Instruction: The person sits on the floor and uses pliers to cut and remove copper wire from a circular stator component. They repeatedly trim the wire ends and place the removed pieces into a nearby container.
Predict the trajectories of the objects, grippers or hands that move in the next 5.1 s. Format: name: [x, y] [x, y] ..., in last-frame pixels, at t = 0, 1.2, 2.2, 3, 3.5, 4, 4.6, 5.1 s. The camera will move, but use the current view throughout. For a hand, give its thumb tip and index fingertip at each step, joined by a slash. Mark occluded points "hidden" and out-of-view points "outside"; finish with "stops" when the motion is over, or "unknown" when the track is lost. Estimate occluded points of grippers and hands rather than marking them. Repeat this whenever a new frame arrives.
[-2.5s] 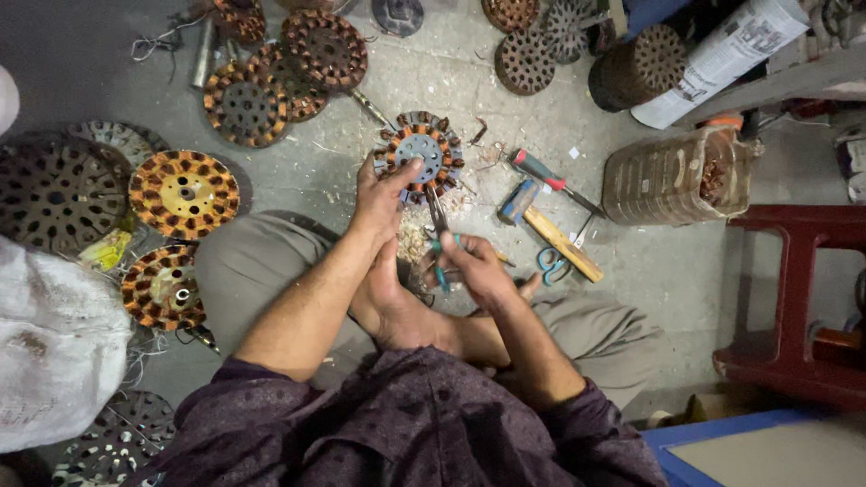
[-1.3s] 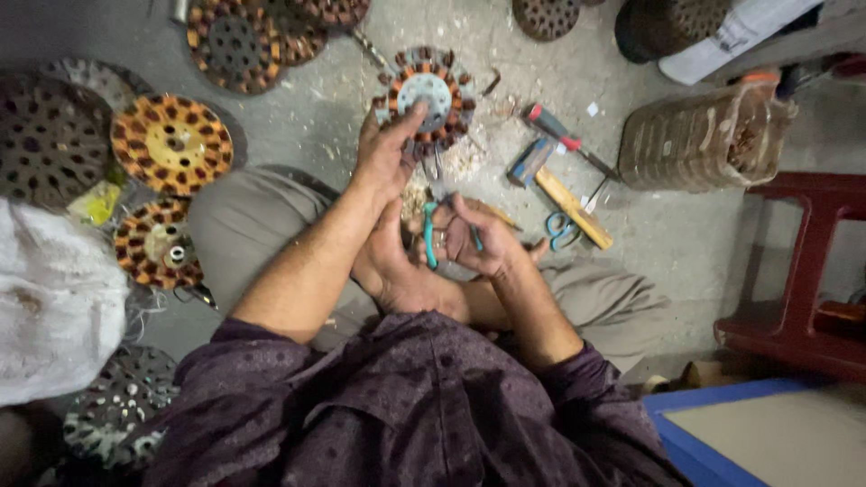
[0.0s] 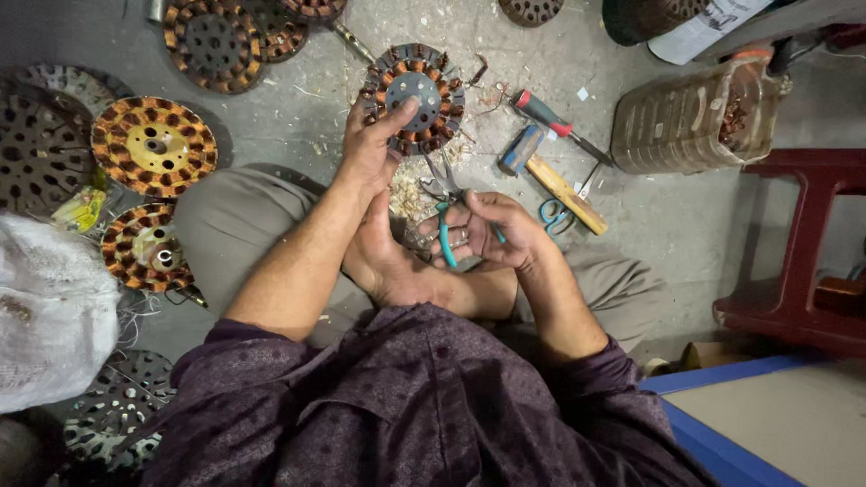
copper-wound circular stator: [413, 99] [429, 110] [402, 87] [407, 88] [430, 111] [433, 112] [431, 116] [414, 122]
teal-handled needle-nose pliers: [457, 210] [456, 197] [469, 164] [470, 178] [456, 202] [454, 206] [456, 191] [455, 206]
left hand: [410, 110]/[372, 93] [426, 121]/[416, 84] [402, 109]/[393, 87] [410, 110]/[391, 86] [423, 127]/[419, 95] [426, 133]/[421, 100] [429, 130]/[425, 102] [419, 129]/[402, 109]
right hand: [472, 189]/[450, 220] [450, 207]/[454, 229] [460, 184]/[474, 168] [460, 194]/[453, 185] [469, 197]/[462, 232] [473, 204]/[468, 237] [478, 187]/[462, 213] [447, 222]/[467, 195]

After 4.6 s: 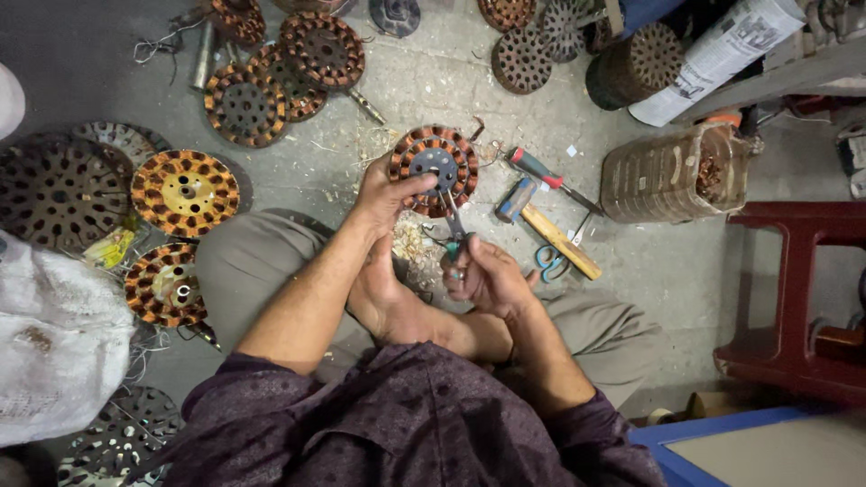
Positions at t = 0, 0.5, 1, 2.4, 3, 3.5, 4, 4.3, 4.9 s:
copper-wound circular stator: [433, 169] [417, 174] [397, 157] [411, 153] [420, 164] [426, 176] [420, 168] [423, 172] [407, 151]
teal-handled needle-nose pliers: [456, 237] [455, 252] [717, 231] [465, 229] [451, 245] [452, 238] [441, 235] [445, 240] [742, 211]
left hand: [431, 181]/[428, 156] [422, 180]/[406, 163] [396, 159]/[394, 147] [418, 160]/[405, 133] [420, 167]/[412, 141] [430, 178]/[402, 150] [425, 171]/[404, 148] [429, 178]/[399, 157] [398, 153]/[396, 144]
right hand: [477, 233]/[462, 258] [447, 267]/[466, 242] [695, 235]/[716, 237] [456, 238]/[464, 250] [466, 244]/[453, 269] [449, 242]/[443, 260] [434, 246]/[449, 247] [441, 262]/[455, 246] [742, 232]/[750, 227]

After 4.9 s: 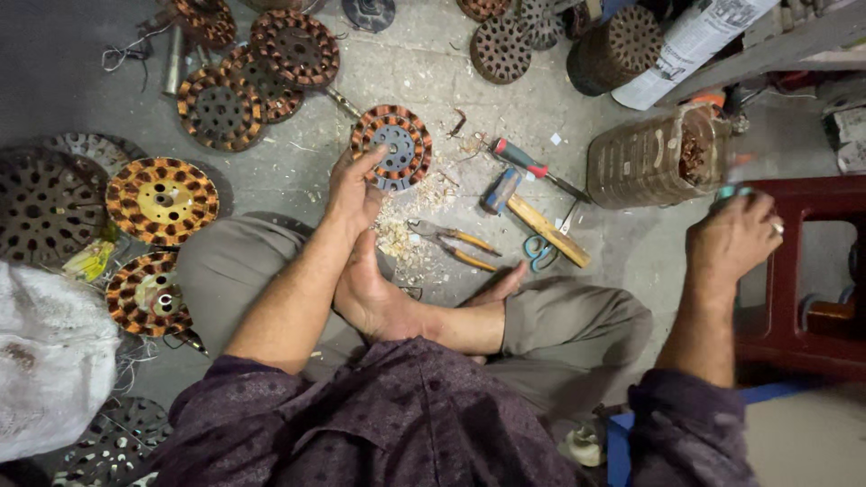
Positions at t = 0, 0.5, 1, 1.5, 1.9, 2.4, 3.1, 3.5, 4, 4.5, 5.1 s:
copper-wound circular stator: [391, 147] [388, 143] [394, 144] [416, 157] [415, 163] [418, 142] [408, 157] [404, 155] [427, 180] [439, 203] [385, 159]
teal-handled needle-nose pliers: [731, 191] [603, 210] [463, 219] [452, 246] [444, 227] [421, 212] [421, 228] [420, 237] [437, 262] [431, 270] [533, 259]
left hand: [382, 149]/[381, 141] [389, 155]/[375, 130] [396, 159]/[383, 134] [405, 174]/[402, 139] [413, 173]/[406, 146] [398, 149]/[407, 150] [411, 160]/[384, 141] [408, 164]/[398, 139] [421, 191]/[426, 153] [436, 217]/[422, 185] [393, 163]/[376, 139]
right hand: [731, 211]/[738, 207] [589, 220]/[591, 218] [455, 232]/[459, 236] [479, 237]/[466, 268] [448, 234]/[437, 250] [432, 222]/[415, 235] [439, 231]/[421, 250] [444, 229]/[433, 262] [452, 254]/[455, 290] [428, 276]/[434, 287] [516, 264]/[524, 264]

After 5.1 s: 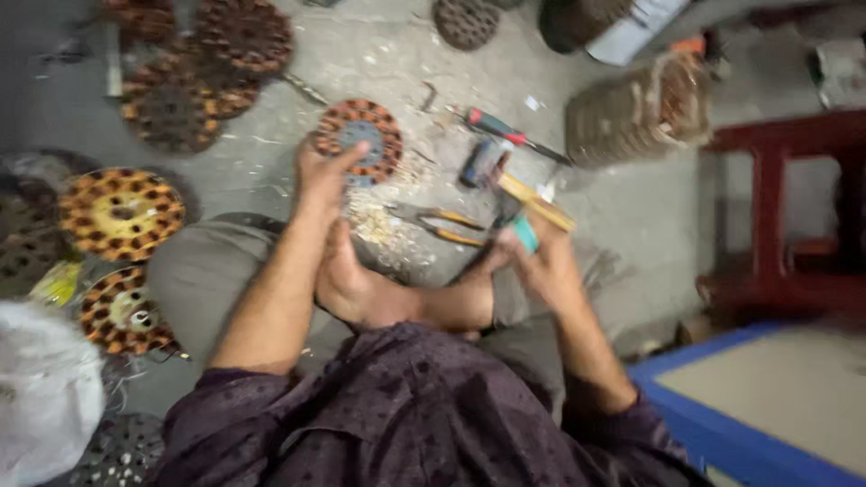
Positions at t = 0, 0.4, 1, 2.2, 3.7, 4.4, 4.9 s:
copper-wound circular stator: [359, 142] [344, 129] [318, 146] [333, 150] [312, 145] [337, 136] [342, 127]
teal-handled needle-nose pliers: [520, 230] [690, 152] [680, 95] [603, 212] [603, 212] [604, 204] [614, 203]
left hand: [368, 145]/[347, 121] [334, 128]/[337, 118] [321, 141]/[315, 135] [333, 147]/[326, 145] [318, 149]/[305, 137] [344, 137]/[329, 131] [347, 125]/[331, 116]
right hand: [503, 237]/[512, 235] [686, 165]/[695, 156] [654, 105]/[669, 96] [701, 150]/[705, 145] [645, 116]/[661, 82] [573, 213]/[581, 225] [598, 202]/[596, 220]

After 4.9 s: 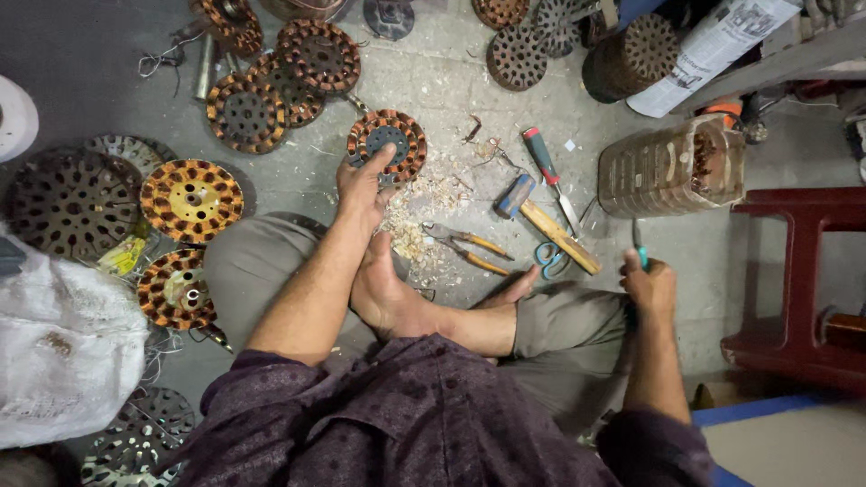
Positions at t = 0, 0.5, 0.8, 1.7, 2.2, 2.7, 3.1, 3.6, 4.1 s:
copper-wound circular stator: [387, 147] [389, 150] [394, 147] [394, 148] [410, 156] [406, 158] [388, 153] [398, 158] [402, 160]
teal-handled needle-nose pliers: [640, 250] [471, 208] [455, 199] [439, 199] [457, 220] [606, 227] [740, 215] [479, 215] [457, 208]
left hand: [392, 146]/[378, 136] [394, 138]/[386, 133] [397, 143]/[387, 137] [398, 141]/[384, 139] [418, 152]/[400, 139] [418, 165]/[401, 141] [392, 153]/[386, 138] [405, 161]/[395, 152] [414, 157]/[405, 146]
right hand: [624, 248]/[620, 266] [480, 230]/[487, 211] [474, 218]/[478, 197] [442, 219]/[454, 212] [458, 218]/[460, 243] [589, 234]/[590, 237] [735, 223]/[745, 220] [500, 233]/[499, 213] [465, 232]/[475, 221]

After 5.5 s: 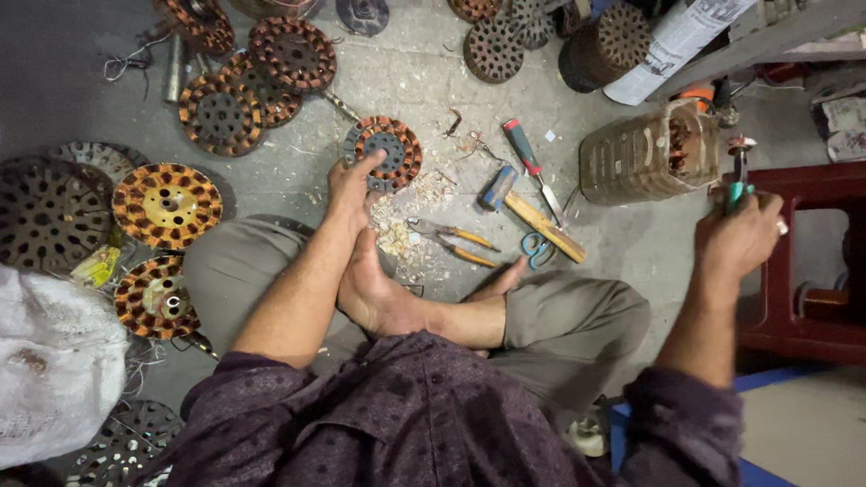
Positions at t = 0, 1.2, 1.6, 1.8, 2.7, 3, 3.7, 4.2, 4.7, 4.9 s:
teal-handled needle-nose pliers: [739, 187] [448, 192] [435, 214] [434, 209] [675, 204] [722, 177] [453, 198] [440, 209] [442, 217] [449, 226]
left hand: [383, 153]/[363, 150] [392, 156]/[379, 141] [391, 155]/[382, 143] [391, 153]/[379, 144] [378, 160]/[365, 147] [374, 155]/[365, 144] [392, 161]/[384, 151] [394, 161]/[388, 152] [399, 162]/[392, 152] [402, 161]/[396, 149]
right hand: [718, 200]/[729, 207] [464, 216]/[463, 201] [433, 232]/[446, 229] [431, 228]/[441, 216] [658, 205]/[661, 211] [721, 199]/[726, 195] [464, 216]/[464, 200] [440, 230]/[450, 218] [435, 231]/[436, 238] [459, 222]/[444, 238]

